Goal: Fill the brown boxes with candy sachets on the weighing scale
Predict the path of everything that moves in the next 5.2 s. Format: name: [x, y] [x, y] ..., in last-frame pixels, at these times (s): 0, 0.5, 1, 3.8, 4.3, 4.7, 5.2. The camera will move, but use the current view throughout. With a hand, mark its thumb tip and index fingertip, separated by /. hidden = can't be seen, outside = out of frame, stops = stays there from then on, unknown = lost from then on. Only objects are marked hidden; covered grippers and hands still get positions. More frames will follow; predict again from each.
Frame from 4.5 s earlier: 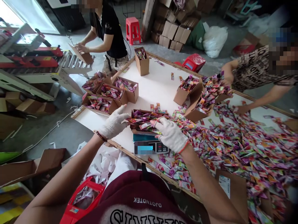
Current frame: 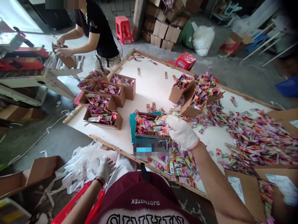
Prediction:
brown box of candy sachets: [152, 126] [153, 125] [153, 126] [146, 91] stops
brown box of candy sachets: [246, 193] [246, 193] [246, 193] hidden hidden [214, 163] [154, 123]
left hand: [108, 158]/[111, 158] [112, 157]/[114, 156] [112, 142]/[114, 142] [104, 118]/[102, 118] unknown
right hand: [164, 126]/[159, 120] [168, 127]/[167, 123] unknown

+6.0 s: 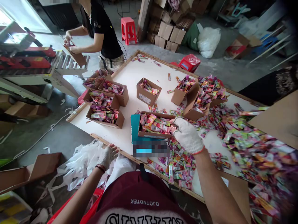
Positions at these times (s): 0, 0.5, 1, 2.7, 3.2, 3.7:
brown box of candy sachets: [105, 117] [105, 117] [105, 117] [119, 104] stops
left hand: [111, 144]/[115, 146] [112, 149]/[115, 149] [121, 144]/[123, 144] [120, 105]/[124, 110] [110, 140]/[112, 141] [111, 147]/[112, 147]

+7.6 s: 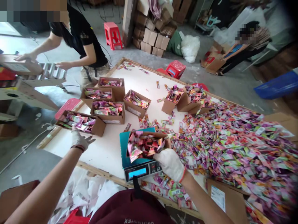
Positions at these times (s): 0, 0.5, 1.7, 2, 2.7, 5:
left hand: [79, 129]/[81, 133] [96, 175]/[99, 174] [107, 176]/[107, 176] [104, 176]/[105, 175] [105, 179]/[106, 178] unknown
right hand: [163, 157]/[153, 153] [158, 167]/[161, 141] unknown

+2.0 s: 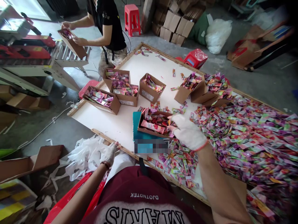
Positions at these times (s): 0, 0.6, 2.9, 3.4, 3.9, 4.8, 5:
brown box of candy sachets: [157, 124] [157, 124] hidden [98, 105] [102, 93] stops
brown box of candy sachets: [188, 89] [188, 89] [188, 89] [188, 90] [167, 116] [155, 119] [155, 119]
small pink candy sachet: hidden hidden hidden hidden hidden [128, 110] [119, 122]

